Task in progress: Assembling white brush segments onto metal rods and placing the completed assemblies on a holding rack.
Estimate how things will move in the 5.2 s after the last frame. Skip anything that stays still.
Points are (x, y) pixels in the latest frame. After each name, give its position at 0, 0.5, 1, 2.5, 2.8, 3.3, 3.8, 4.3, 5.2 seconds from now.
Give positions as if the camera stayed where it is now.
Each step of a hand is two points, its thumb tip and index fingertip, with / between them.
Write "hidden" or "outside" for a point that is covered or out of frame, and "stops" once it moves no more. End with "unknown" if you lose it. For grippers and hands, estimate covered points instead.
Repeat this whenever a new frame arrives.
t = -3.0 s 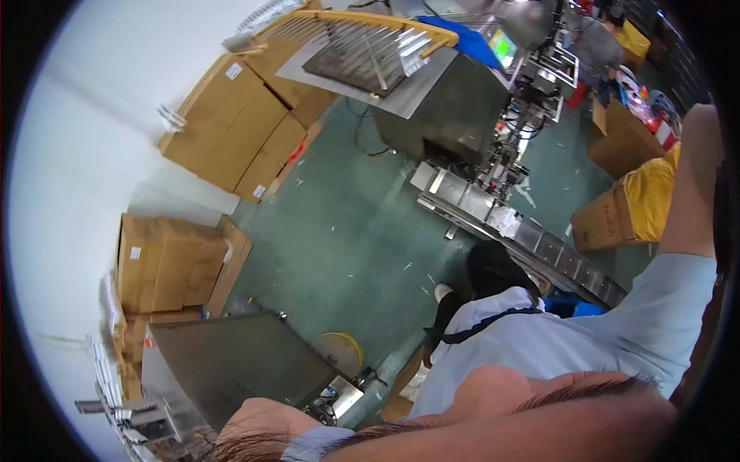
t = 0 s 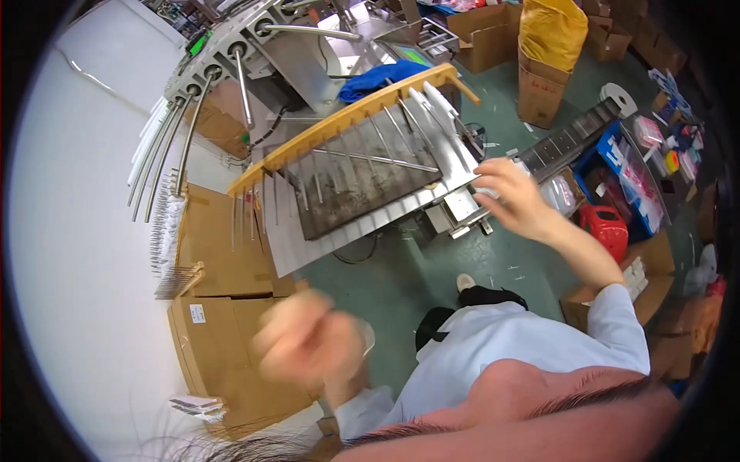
long metal rod: (377, 159) (389, 153) (454, 216) (500, 202) (497, 196) (523, 204) (520, 199) (396, 207) (286, 210)
wooden rack with metal pegs: (341, 125) (341, 125) (341, 125) (341, 125) (341, 125) (341, 125) (341, 125) (341, 125) (240, 150)
bunch of white brush segments: (439, 110) (439, 110) (439, 110) (439, 110) (439, 110) (525, 222) (532, 223) (395, 211) (286, 214)
left hand: (307, 348)/(297, 322) (391, 230)/(399, 236) (423, 181)/(435, 191) (431, 110)/(437, 102) (433, 115)/(435, 105) (426, 92)/(435, 89) (475, 170)/(487, 171) (337, 220)/(352, 219) (176, 254)/(181, 229)
right hand: (482, 198)/(481, 181) (444, 163)/(448, 159) (522, 262)/(522, 259) (542, 279)/(526, 274) (537, 258)/(519, 261) (577, 280)/(551, 277) (599, 282)/(575, 279) (452, 188)/(457, 181) unknown

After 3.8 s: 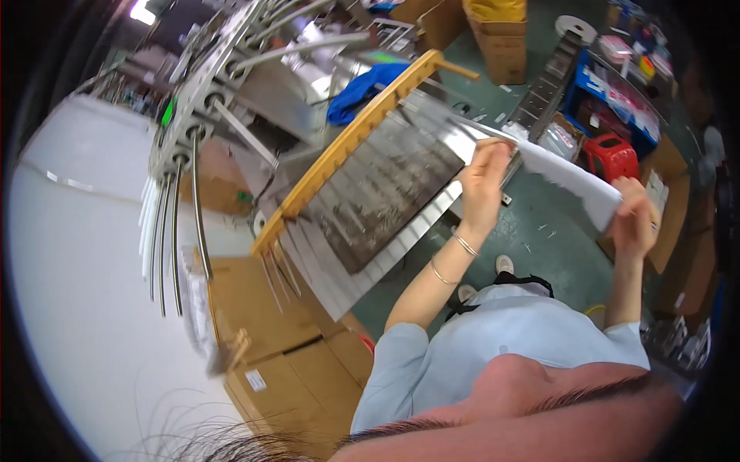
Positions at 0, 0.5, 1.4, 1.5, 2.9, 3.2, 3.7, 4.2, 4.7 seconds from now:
long metal rod: (549, 161) (428, 212) (328, 255) (328, 255) hidden hidden hidden hidden hidden
wooden rack with metal pegs: (345, 147) (345, 147) (253, 212) (237, 309) (228, 340) stops
bunch of white brush segments: (569, 179) (429, 216) (385, 195) stops
left hand: (498, 148)/(508, 145) (376, 245)/(390, 240) (221, 335)/(218, 308) (229, 375)/(225, 356) (230, 417)/(227, 413) (222, 417)/(222, 415) (184, 330)/(188, 329) (203, 330)/(206, 331) (207, 332)/(209, 333)
right hand: (645, 210)/(623, 216) (478, 174)/(479, 165) unknown

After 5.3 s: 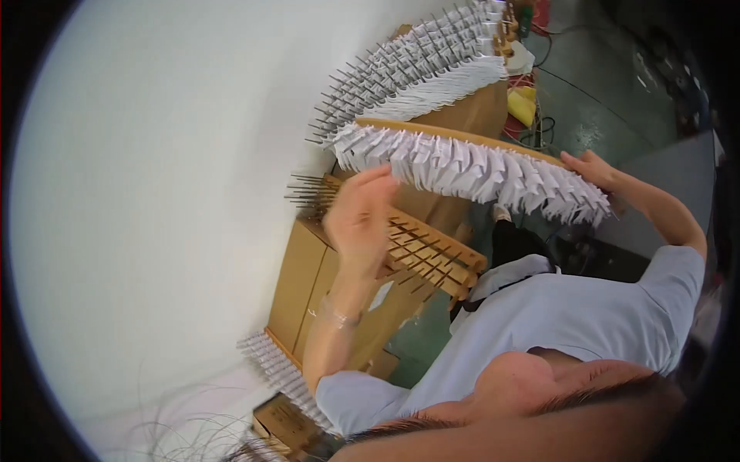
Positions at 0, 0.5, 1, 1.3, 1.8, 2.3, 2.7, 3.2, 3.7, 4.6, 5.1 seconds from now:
wooden rack of white segments: (468, 162) (509, 267) (532, 355) (560, 428) (568, 447) (589, 460) (616, 459) hidden hidden (648, 428) (641, 426)
left hand: (388, 183)/(391, 181) (353, 244)/(384, 290) (394, 355)/(430, 355) (421, 392)/(458, 394) (481, 430)/(507, 430) (553, 441)/(545, 453) (595, 450)/(581, 461) (602, 455)/outside (604, 451)/(595, 460) (588, 461)/outside (593, 445)/(580, 459)
right hand: (563, 155)/(574, 178) (607, 280)/(607, 301) (612, 371)/(618, 382) outside outside outside unknown

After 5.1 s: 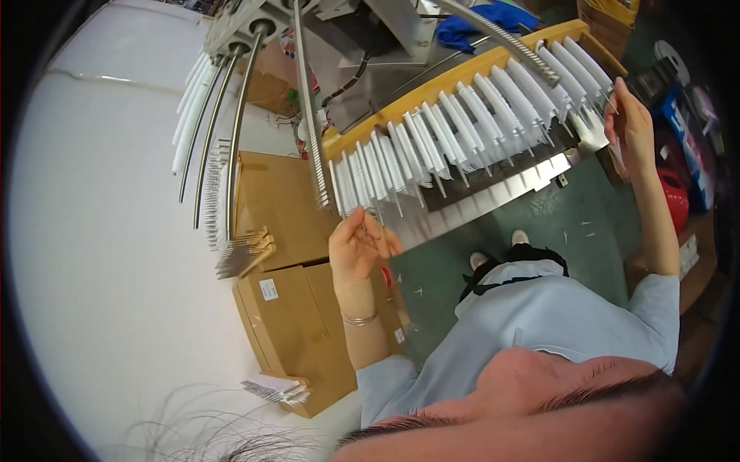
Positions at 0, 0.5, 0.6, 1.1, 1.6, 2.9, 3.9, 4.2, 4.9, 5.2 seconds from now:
long metal rod: hidden hidden hidden (493, 176) (415, 287) (381, 288) (416, 358) (425, 364) (365, 335) (335, 295)
wooden rack of white segments: (462, 104) (365, 156) stops
bunch of white brush segments: hidden hidden hidden (503, 184) (427, 307) (402, 244) (429, 341) (443, 349) (381, 334) (372, 287)
left hand: (345, 208)/(366, 234) (462, 183)/(438, 158) (462, 177)/(436, 153) (443, 205)/(438, 193) (358, 246)/(364, 238) (354, 166)/(368, 159) (418, 284)/(435, 285) (371, 385)/(363, 381) (295, 321)/(297, 316) (273, 252)/(277, 250)
right hand: (621, 82)/(612, 108) (548, 147)/(546, 121) (550, 135)/(548, 116) (562, 151)/(557, 145) (502, 358)/(503, 344) (384, 341)/(402, 323) (431, 291)/(426, 282) (470, 310)/(464, 307) (496, 364)/(496, 340) (459, 414)/(469, 389)

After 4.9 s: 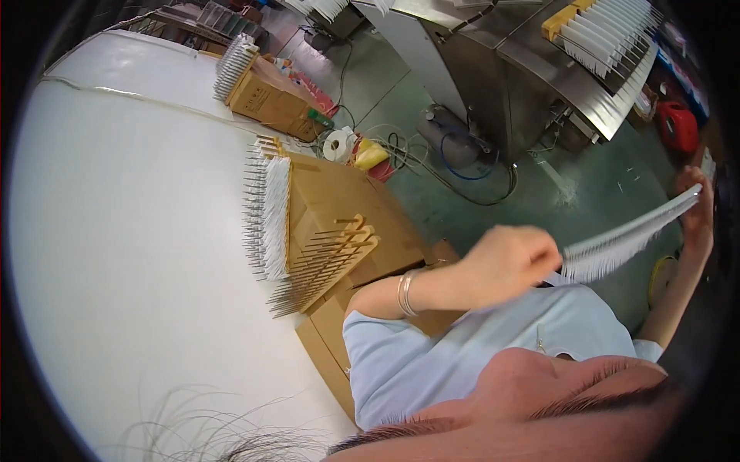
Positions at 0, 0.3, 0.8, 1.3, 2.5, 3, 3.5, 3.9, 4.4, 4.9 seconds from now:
long metal rod: (634, 229) (628, 154) (589, 67) (497, 57) (494, 15) (550, 116) (522, 163) (626, 184) (680, 153) (674, 140)
bunch of white brush segments: (627, 239) (623, 164) (620, 145) (560, 145) outside outside outside outside hidden hidden
left hand: (554, 263)/(548, 258) (517, 140)/(523, 135) (475, 2)/outside outside (488, 18)/outside (516, 21)/(493, 5) (596, 245)/(634, 215) (670, 120)/(668, 111) (601, 99)/(584, 75) (560, 45)/(561, 38)

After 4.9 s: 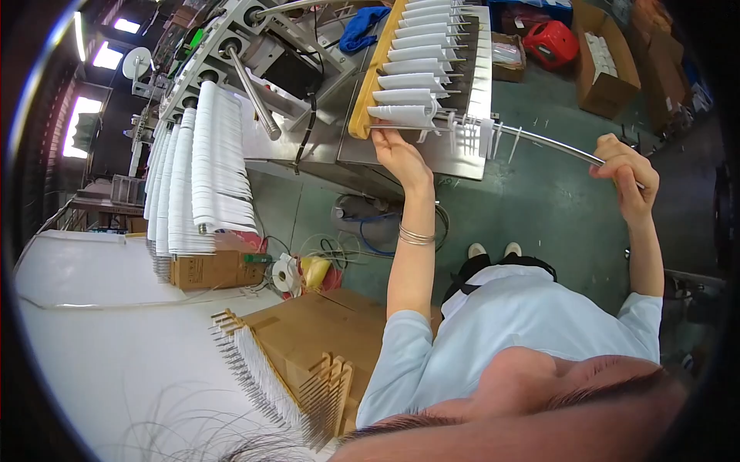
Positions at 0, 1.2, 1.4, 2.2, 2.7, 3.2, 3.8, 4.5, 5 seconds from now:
long metal rod: (543, 140) (546, 126) (536, 120) (525, 104) (579, 152) (575, 200) (569, 187) (526, 120) (543, 194)
bunch of white brush segments: (416, 118) (446, 117) (509, 119) (486, 102) (586, 148) (580, 187) (577, 182) (528, 124) (514, 217)
left hand: (384, 121)/(383, 109) (390, 129)/(392, 121) (463, 134)/(462, 123) (405, 115)/(410, 109) (522, 72)/(530, 81) (566, 108)/(577, 119) (552, 275)/(548, 271) (420, 212)/(419, 204) (366, 159)/(362, 138)
right hand: (623, 172)/(606, 176) (632, 143)/(611, 158) (621, 130)/(601, 146) (587, 102)/(578, 122) (608, 260)/(622, 234) (582, 103)/(575, 102) (555, 96)/(551, 101) (622, 39)/(617, 49) (692, 256)/(690, 238)

